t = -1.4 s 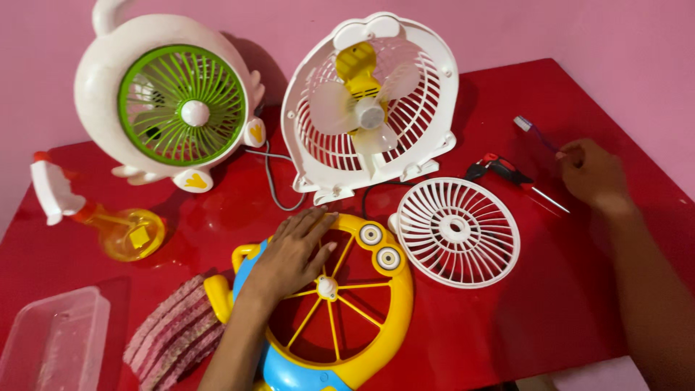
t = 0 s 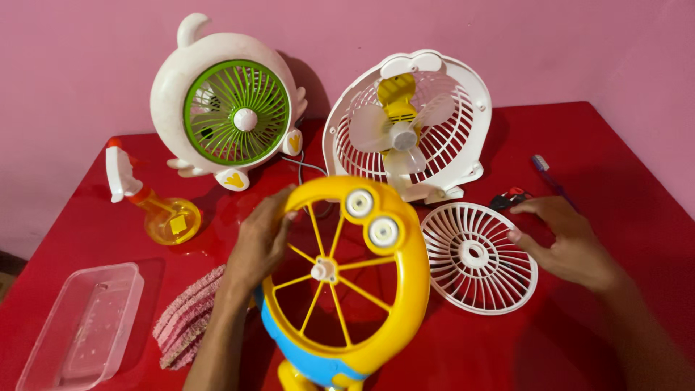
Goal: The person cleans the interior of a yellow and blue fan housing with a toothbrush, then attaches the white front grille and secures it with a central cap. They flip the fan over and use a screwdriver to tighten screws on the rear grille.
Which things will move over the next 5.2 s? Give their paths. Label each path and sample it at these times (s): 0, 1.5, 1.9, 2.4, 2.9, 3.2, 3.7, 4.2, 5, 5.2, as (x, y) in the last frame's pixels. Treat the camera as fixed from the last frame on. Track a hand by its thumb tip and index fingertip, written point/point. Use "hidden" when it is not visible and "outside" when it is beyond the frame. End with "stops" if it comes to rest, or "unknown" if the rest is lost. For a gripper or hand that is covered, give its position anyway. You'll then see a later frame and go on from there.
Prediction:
yellow and blue fan housing: (339, 277) (304, 172) (314, 170) (304, 172) (302, 164) (306, 163) (310, 174) stops
round white front grille: (476, 257) (485, 249) (479, 219) (502, 173) (337, 229) (337, 218) (326, 208) (328, 211) (330, 208) (325, 206)
left hand: (292, 215)/(290, 190) (229, 195)/(190, 173) (247, 199)/(213, 175) (238, 198)/(201, 175) (248, 201)/(205, 175) (258, 206)/(213, 174) (277, 213)/(212, 179) (276, 210)/(211, 178) stops
right hand: (511, 235)/(516, 210) (518, 302)/(489, 269) (522, 247)/(511, 226) (580, 163)/(567, 156) (374, 175)/(362, 176) (375, 167)/(376, 156) (369, 159)/(372, 147) (358, 155)/(371, 147) (371, 144)/(375, 149) (373, 143)/(379, 147)

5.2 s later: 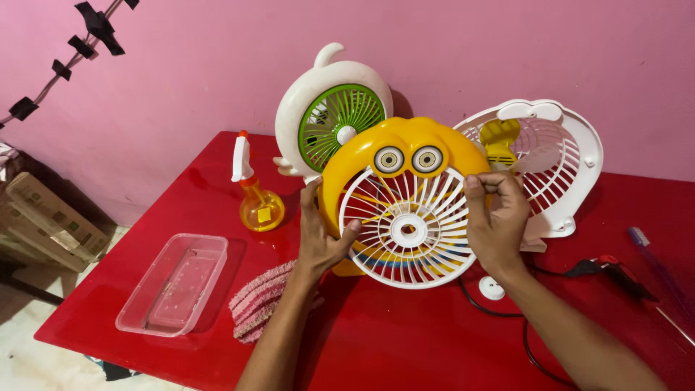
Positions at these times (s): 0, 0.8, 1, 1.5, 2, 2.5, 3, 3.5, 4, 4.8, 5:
round white front grille: (408, 228) (405, 218) (404, 218) (404, 213) (406, 213) (401, 216) (401, 215) (404, 214) stops
small white central cap: (492, 288) (492, 288) (492, 288) (492, 288) (492, 288) (492, 288) (484, 282) (450, 270) (399, 219) stops
left hand: (359, 221)/(318, 178) (364, 221)/(317, 183) (363, 219)/(316, 185) (367, 227)/(331, 186) (364, 224)/(339, 185) (361, 225)/(337, 187) (364, 227)/(340, 185) stops
right hand: (471, 179)/(474, 184) (438, 200)/(469, 175) (439, 199)/(473, 172) (436, 214)/(472, 148) (461, 207)/(498, 143) (496, 301)/(482, 270) (486, 293)/(482, 270) (460, 283)/(461, 255) (406, 237)/(411, 217) (396, 232)/(427, 225) (394, 228)/(410, 212)

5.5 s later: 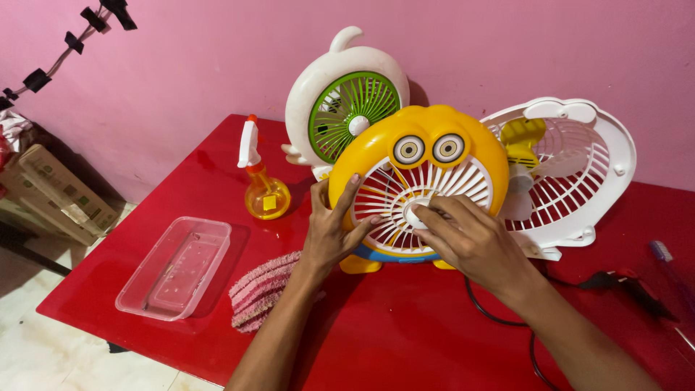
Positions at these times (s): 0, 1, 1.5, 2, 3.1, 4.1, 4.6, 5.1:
right hand: (420, 234)/(419, 209) (424, 225)/(447, 221) (425, 226)/(427, 207) (434, 223)/(436, 210) (437, 231)/(439, 205) (433, 235)/(439, 213) (421, 235)/(436, 208) (428, 233)/(430, 207)

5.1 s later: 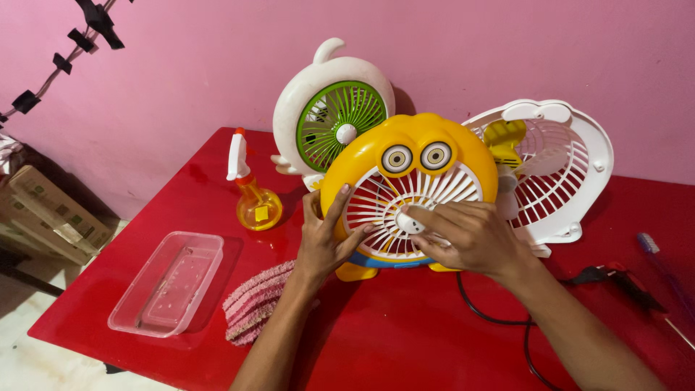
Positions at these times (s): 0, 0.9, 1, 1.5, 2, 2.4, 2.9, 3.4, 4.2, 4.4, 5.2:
yellow and blue fan housing: (409, 192) (407, 193) (407, 194) (406, 194) (408, 196) (412, 205) (522, 176) (565, 160) (518, 177) (518, 178) (512, 186)
round white front grille: (412, 214) (409, 213) (410, 214) (409, 214) (412, 216) (415, 227) (517, 209) (555, 185) (514, 199) (516, 200) (510, 209)
small white central cap: (410, 220) (410, 220) (411, 220) (409, 219) (412, 222) (416, 232) (515, 215) (551, 192) (512, 204) (514, 206) (508, 214)
left hand: (371, 231)/(347, 186) (370, 231)/(345, 188) (370, 232)/(344, 188) (368, 228)/(343, 186) (367, 232)/(342, 190) (365, 238)/(343, 200) (444, 218)/(408, 145) (496, 197)/(473, 84) (460, 183)/(452, 110) (462, 182)/(454, 110) (456, 184)/(450, 121)
right hand: (416, 237)/(416, 212) (407, 237)/(419, 210) (414, 237)/(427, 207) (418, 237)/(415, 209) (470, 196)/(492, 141) (476, 195)/(492, 143) (611, 161)/(643, 107) (650, 134)/(689, 84) (585, 164)/(611, 120) (583, 167)/(609, 120) (579, 177)/(603, 129)

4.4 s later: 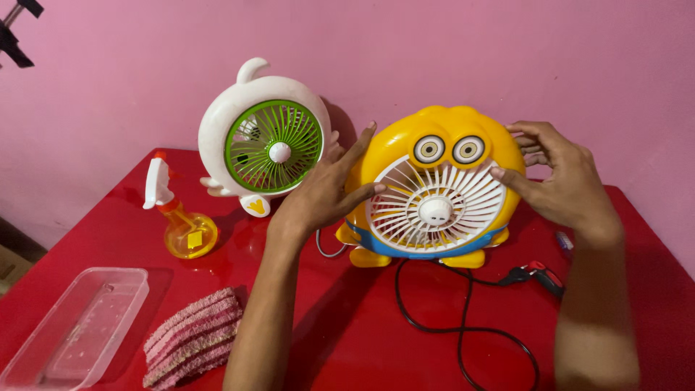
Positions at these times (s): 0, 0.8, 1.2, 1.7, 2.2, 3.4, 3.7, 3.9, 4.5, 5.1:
white rear fan grille with motor: (445, 181) (445, 181) (445, 181) (435, 182) (433, 181) (431, 182) (431, 184) stops
left hand: (386, 191)/(373, 123) (380, 193)/(371, 134) (377, 196)/(370, 140) (378, 199)/(373, 139) (377, 197)/(371, 138) (383, 188)/(370, 143) (385, 191)/(372, 142) (382, 221)/(367, 160) (344, 250)/(345, 238) (345, 236)/(348, 202)
right hand: (491, 171)/(509, 128) (489, 180)/(504, 136) (486, 185)/(502, 142) (492, 188)/(506, 142) (491, 189)/(506, 145) (484, 177)/(499, 137) (485, 178)/(496, 142) stops

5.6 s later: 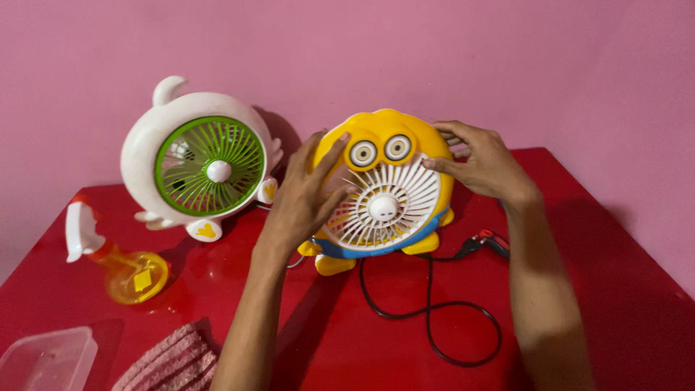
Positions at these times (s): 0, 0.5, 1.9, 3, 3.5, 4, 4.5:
yellow and blue fan housing: (378, 187) (379, 190) (384, 183) (387, 217) (386, 236) (386, 324) (374, 357)
small white central cap: (382, 207) (384, 208) (383, 209) (376, 239) hidden hidden hidden
white rear fan grille with motor: (376, 179) (377, 182) (376, 125) (383, 172) (384, 190) (381, 249) (377, 276)
left hand: (355, 192)/(344, 135) (352, 190)/(340, 136) (344, 182)/(328, 135) (339, 235)/(333, 154) (339, 261)/(350, 171) (333, 317)/(355, 262) (339, 332)/(351, 300)
right hand: (424, 163)/(431, 125) (442, 223)/(449, 192) (428, 236)/(426, 213) (424, 225)/(422, 209) (426, 224)/(418, 216) (427, 228)/(422, 205) (423, 234)/(415, 208)

